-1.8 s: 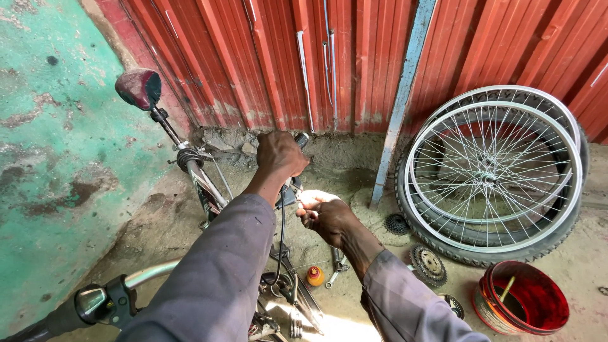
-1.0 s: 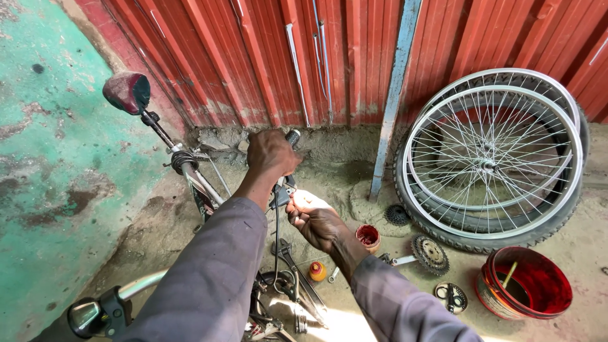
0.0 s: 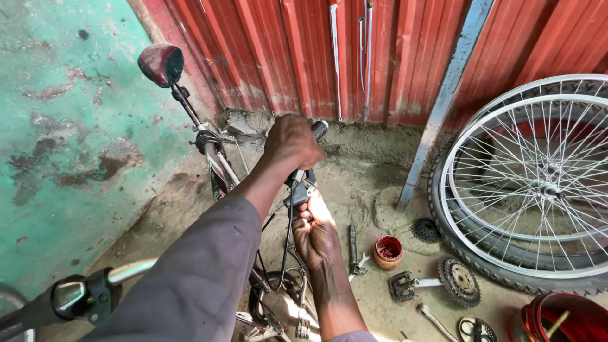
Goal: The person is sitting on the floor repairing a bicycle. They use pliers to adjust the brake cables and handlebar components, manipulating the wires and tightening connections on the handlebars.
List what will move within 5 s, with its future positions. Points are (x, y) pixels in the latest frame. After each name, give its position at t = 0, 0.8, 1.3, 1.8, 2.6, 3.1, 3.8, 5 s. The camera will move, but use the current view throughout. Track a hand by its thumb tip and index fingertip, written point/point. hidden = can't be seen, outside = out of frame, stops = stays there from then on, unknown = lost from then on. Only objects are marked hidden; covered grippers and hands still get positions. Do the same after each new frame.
left hand: (309, 151)/(301, 140) (320, 156)/(301, 141) (317, 165)/(302, 145) (312, 160)/(307, 144) (312, 160)/(306, 145) (308, 159)/(303, 147) (313, 161)/(307, 147) (313, 163)/(303, 150)
right hand: (310, 198)/(309, 191) (310, 209)/(318, 202) (311, 208)/(317, 200) (315, 208)/(319, 201) (313, 208)/(317, 203) (314, 207)/(312, 204) (308, 212)/(311, 200) (317, 198)/(318, 187)

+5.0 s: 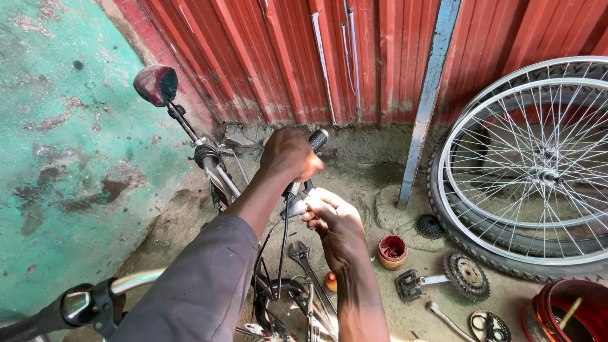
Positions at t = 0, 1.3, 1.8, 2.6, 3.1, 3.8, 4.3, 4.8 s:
bicycle with silver handlebar: (217, 252) (217, 252) (218, 251) (216, 255) (225, 256) (185, 257) (187, 249) (187, 249)
thin black brake cable: (271, 228) (271, 231) (274, 228) (276, 237) (279, 239) (274, 228) (271, 220) (264, 221)
left hand: (307, 169)/(297, 156) (305, 161)/(297, 152) (304, 162)/(298, 151) (302, 166)/(296, 155) (311, 166)/(303, 156) (232, 208)/(241, 209) (264, 241)/(275, 239) (251, 250)/(263, 235)
right hand: (312, 204)/(313, 193) (313, 207)/(313, 204) (302, 215)/(305, 212) (313, 210)/(312, 209) (314, 210)/(308, 213) (295, 203)/(286, 208) (308, 200)/(291, 204) (314, 195)/(287, 207)

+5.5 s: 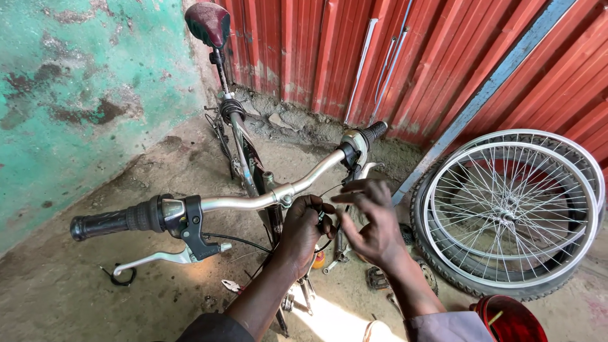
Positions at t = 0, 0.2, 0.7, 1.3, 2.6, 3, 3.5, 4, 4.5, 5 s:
small metal barrel adjuster: (321, 216) (322, 213) (331, 216) (386, 180) hidden hidden hidden hidden hidden hidden
left hand: (317, 217)/(320, 201) (316, 219)/(319, 204) (325, 215)/(330, 207) (319, 208)/(313, 197) (328, 194)/(335, 200) (329, 196)/(338, 201) (331, 194)/(339, 197) (333, 195)/(335, 201) (332, 198)/(334, 201) (329, 204)/(330, 206)
right hand: (337, 211)/(334, 204) (328, 230)/(326, 219) (332, 222)/(334, 215) (383, 187)/(389, 184) (366, 189)/(365, 187) (371, 171)/(363, 161) (365, 147)/(361, 161) (363, 127)/(358, 144) (369, 129)/(362, 165) (369, 129)/(394, 136)

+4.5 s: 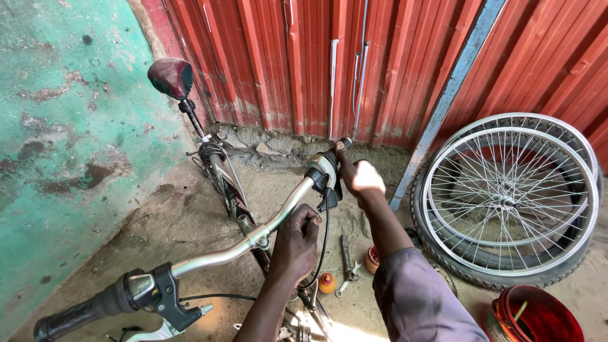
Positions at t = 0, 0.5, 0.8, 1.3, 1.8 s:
right hand: (337, 147)/(340, 181) (339, 146)/(367, 146) (354, 159)/(352, 136) (355, 179)/(358, 181) (347, 165)/(332, 144)

